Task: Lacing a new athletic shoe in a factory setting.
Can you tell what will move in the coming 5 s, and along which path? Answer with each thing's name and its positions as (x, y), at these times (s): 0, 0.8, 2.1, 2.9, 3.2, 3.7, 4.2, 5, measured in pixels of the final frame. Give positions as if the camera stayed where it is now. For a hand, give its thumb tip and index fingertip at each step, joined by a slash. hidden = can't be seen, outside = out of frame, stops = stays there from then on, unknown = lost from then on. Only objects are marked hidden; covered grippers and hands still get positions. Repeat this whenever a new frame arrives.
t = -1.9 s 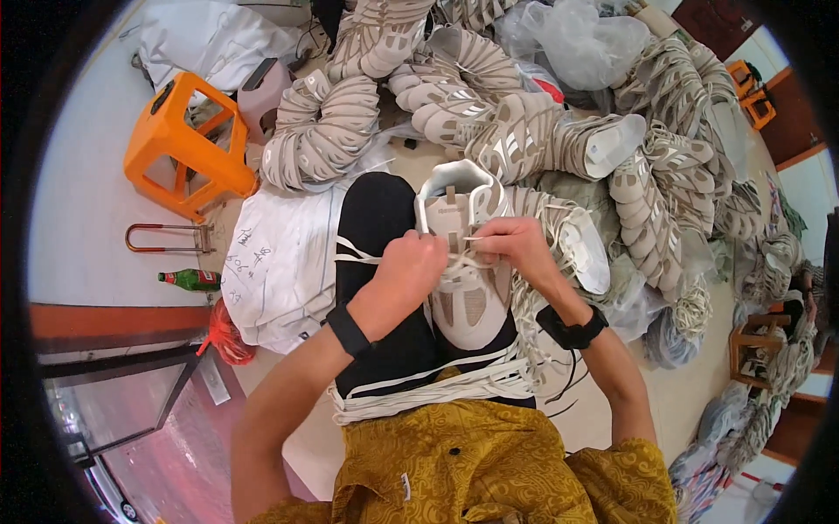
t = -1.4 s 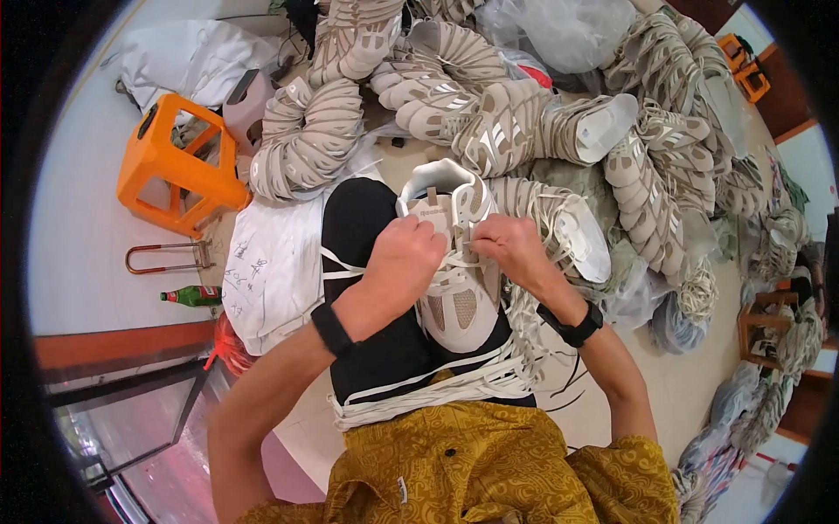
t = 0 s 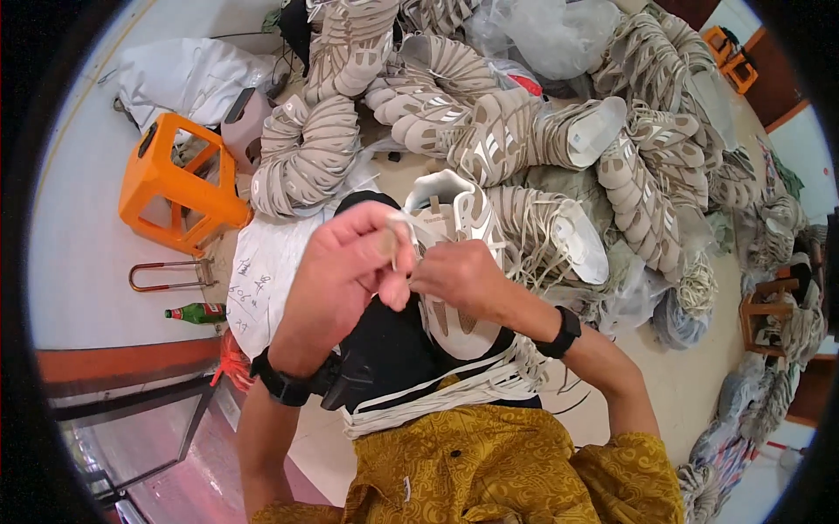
cream flat shoelace: (419, 240) (450, 244) (438, 270) (447, 248) (445, 247) (446, 245) (453, 243) (433, 249)
left hand: (379, 229)/(394, 231) (169, 260)/(172, 250) (407, 250)/(404, 253) (406, 247)/(395, 244) (398, 241)/(388, 242) (312, 240)/(313, 240) (430, 230)/(431, 210) (137, 256)/(145, 251)
right hand: (428, 285)/(420, 270) (686, 146)/(680, 143) (441, 243)/(428, 237) (485, 261)/(488, 252) (489, 251)/(493, 247) (507, 245)/(504, 227) (547, 196)/(540, 196) (456, 210)/(444, 198)

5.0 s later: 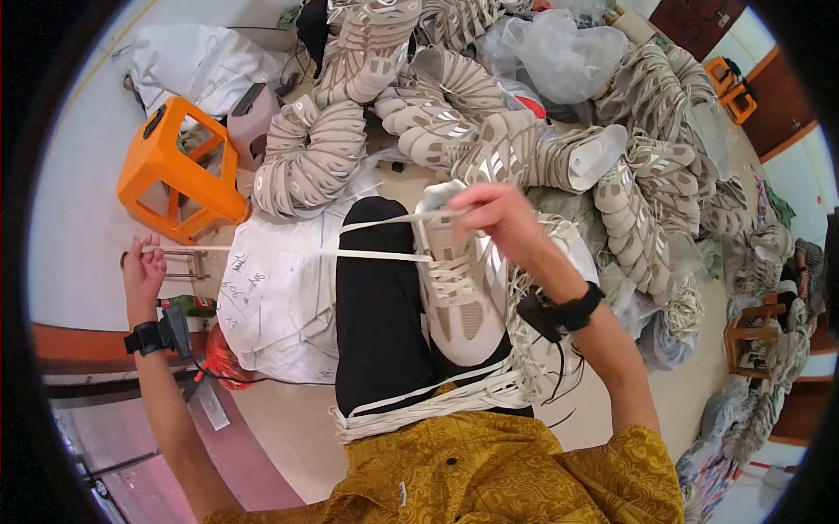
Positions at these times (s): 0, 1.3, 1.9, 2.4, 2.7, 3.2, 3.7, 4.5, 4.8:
cream flat shoelace: (439, 259) (453, 268) (462, 270) (455, 276) stops
left hand: (138, 236)/(146, 232) (437, 238)/(446, 227) (441, 255)/(446, 249) (434, 254)/(435, 253) (429, 254)/(430, 253) (430, 255)/(431, 256) (434, 255)/(435, 256) (442, 256)/(448, 247) (434, 258)/(440, 249)
right hand: (469, 222)/(458, 210) (460, 255)/(456, 248) (480, 256)/(481, 252) (464, 261)/(465, 256) (459, 262)/(459, 256) (459, 257)/(456, 254) (460, 258)/(459, 255) (458, 258)/(457, 251) (466, 259)/(466, 253)

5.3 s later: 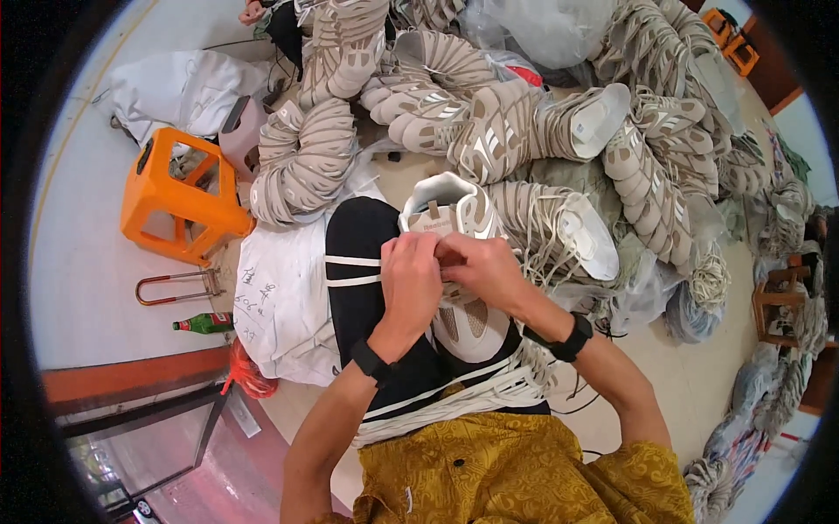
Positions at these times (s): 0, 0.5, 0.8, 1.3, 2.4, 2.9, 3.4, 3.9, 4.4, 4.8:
cream flat shoelace: (446, 272) (450, 277) (453, 279) (454, 262) stops
left hand: (430, 252)/(438, 240) (429, 269)/(436, 252) (435, 278)/(438, 263) (427, 245)/(425, 246) (432, 248)/(431, 244) stops
right hand: (449, 260)/(446, 249) (437, 243)/(433, 232) (438, 248)/(440, 236) (486, 222)/(470, 213) (478, 230)/(483, 225) stops

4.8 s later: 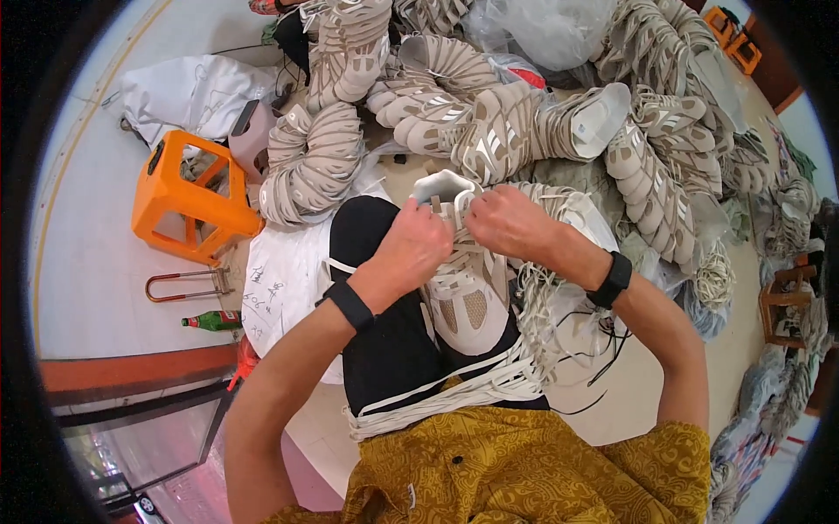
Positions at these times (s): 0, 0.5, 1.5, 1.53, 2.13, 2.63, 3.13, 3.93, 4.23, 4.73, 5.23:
cream flat shoelace: (458, 258) (453, 259) (454, 256) (454, 256) (437, 246) (443, 253) (444, 253) (451, 245) (450, 245) (457, 243) (441, 260)
left hand: (435, 241)/(433, 238) (429, 247)/(427, 245) (429, 236)/(426, 232) (430, 236)/(426, 232) (199, 241)/(198, 236) (215, 287)/(209, 274) (396, 252)/(396, 242) (402, 251)/(405, 248) (411, 227)/(411, 223) (418, 246)/(413, 244) (395, 250)/(399, 243)
right hand: (482, 228)/(486, 223) (481, 230)/(486, 226) (483, 225)/(491, 222) (482, 225)/(490, 222) (482, 221)/(489, 217) (476, 218)/(486, 215) (481, 220)/(482, 216) (640, 94)/(639, 97) (689, 102)/(693, 108) (674, 146)/(674, 142) (439, 247)/(425, 231)

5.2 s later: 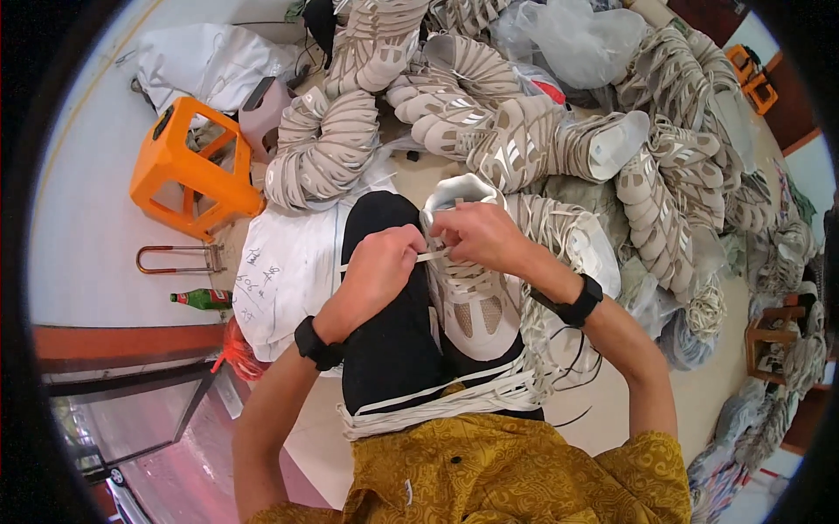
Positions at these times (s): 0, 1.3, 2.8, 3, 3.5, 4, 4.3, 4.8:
left hand: (413, 249)/(417, 243) (422, 260)/(419, 252) (431, 262)/(434, 256) (437, 256)/(436, 253) (369, 255)/(367, 254) (371, 241)/(377, 236) (249, 203)/(262, 191) (156, 284)/(153, 278)
right hand: (456, 252)/(444, 234) (507, 231)/(506, 226) (488, 242)/(482, 227) (515, 246)/(513, 220) (546, 245)/(537, 239) (594, 218)/(598, 217) (624, 206)/(614, 192) (758, 228)/(754, 219)

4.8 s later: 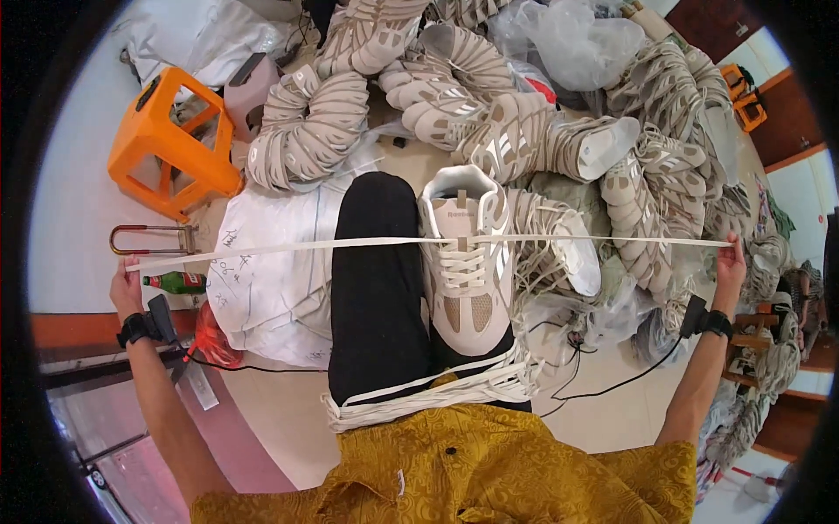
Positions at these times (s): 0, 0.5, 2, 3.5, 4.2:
cream flat shoelace: (461, 244) (455, 248) (455, 256) (457, 271) (467, 248)
left hand: (129, 263)/(126, 257) (163, 214)/(167, 204) (429, 246)/(425, 241) (473, 232)/(475, 234) (390, 181)/(400, 186)
right hand: (740, 241)/(737, 232) (714, 219)/(709, 208) (499, 247)/(492, 239) (489, 251)/(494, 235) (479, 256)/(479, 224)

